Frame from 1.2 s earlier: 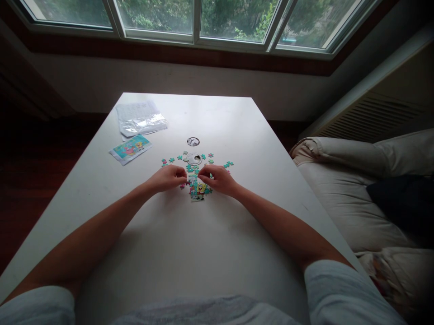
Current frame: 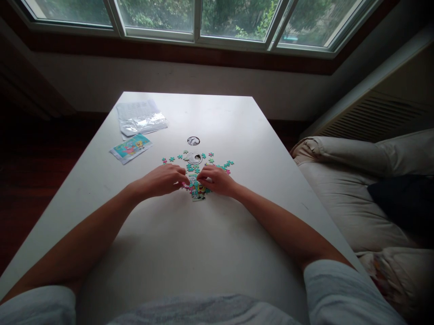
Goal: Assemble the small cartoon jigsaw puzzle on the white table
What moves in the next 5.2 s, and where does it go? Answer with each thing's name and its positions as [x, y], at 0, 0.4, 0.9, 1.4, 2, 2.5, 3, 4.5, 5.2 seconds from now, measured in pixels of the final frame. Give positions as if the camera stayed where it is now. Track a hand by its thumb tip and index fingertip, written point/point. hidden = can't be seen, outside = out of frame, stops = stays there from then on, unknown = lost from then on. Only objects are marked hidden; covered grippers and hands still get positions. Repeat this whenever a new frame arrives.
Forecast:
left hand: [184, 185]/[189, 190] [182, 188]/[191, 193] [179, 189]/[190, 192] [181, 184]/[182, 186] stops

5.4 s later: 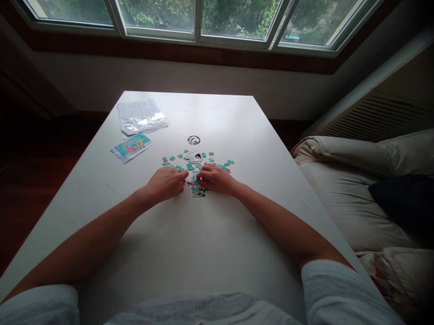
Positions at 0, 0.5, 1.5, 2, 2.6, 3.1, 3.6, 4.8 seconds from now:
pink puzzle piece: [184, 182] [186, 183] [189, 186] [191, 188] [191, 186] [191, 185] [191, 186] hidden
pink puzzle piece: [229, 171] [229, 171] [229, 171] [229, 171] [227, 170] [227, 171] [224, 180] [222, 175]
left hand: [182, 182]/[183, 182] [184, 183]/[183, 184] [186, 181]/[188, 182] [183, 190]/[190, 191] [186, 198]/[190, 191] [185, 197]/[191, 186] [188, 203]/[191, 191] [188, 198]/[191, 193]
right hand: [200, 182]/[198, 181] [201, 182]/[198, 181] [200, 182]/[198, 181] [201, 181]/[198, 181] [227, 166]/[227, 167] [225, 173]/[226, 172] [225, 180]/[224, 180] [224, 178]/[220, 177]

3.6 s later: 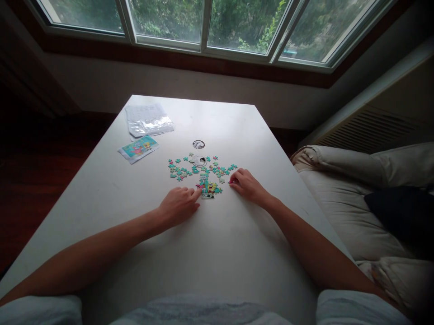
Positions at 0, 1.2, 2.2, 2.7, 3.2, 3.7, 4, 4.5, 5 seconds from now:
pink puzzle piece: [231, 183] [229, 179] [206, 180] [198, 185] stops
left hand: [198, 204]/[201, 192] [197, 199]/[200, 194] [191, 184]/[195, 184] [196, 186]/[198, 183] [196, 188]/[200, 186] [189, 190]/[193, 187] [193, 188]/[193, 186] [191, 188]/[196, 184] [190, 188]/[193, 187]
right hand: [232, 184]/[231, 183] [231, 181]/[228, 180] [209, 181]/[205, 183] [206, 188]/[200, 186] stops

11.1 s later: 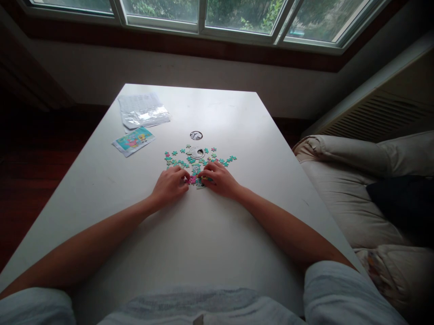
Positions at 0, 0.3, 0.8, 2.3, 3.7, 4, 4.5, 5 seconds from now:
partly assembled cartoon puzzle: [199, 181] [199, 181] [199, 181] [199, 181] [199, 181] [199, 181] [206, 181] [210, 185]
pink puzzle piece: [193, 180] [193, 180] [193, 180] [193, 180] [197, 184] [197, 184] [197, 183] [201, 184]
teal puzzle piece: hidden hidden hidden hidden [217, 160] [217, 160] [205, 161] [201, 170]
left hand: [185, 183]/[189, 181] [186, 184]/[189, 183] [188, 182]/[188, 181] [189, 183]/[191, 186] [192, 183]/[194, 184] [192, 183]/[195, 183] [194, 188]/[197, 188] [200, 205]/[207, 199]
right hand: [203, 179]/[199, 178] [203, 179]/[198, 178] [203, 179]/[199, 178] [203, 180]/[199, 178] [216, 162]/[216, 161] [216, 162]/[217, 161] [209, 164]/[205, 162] [203, 171]/[200, 170]

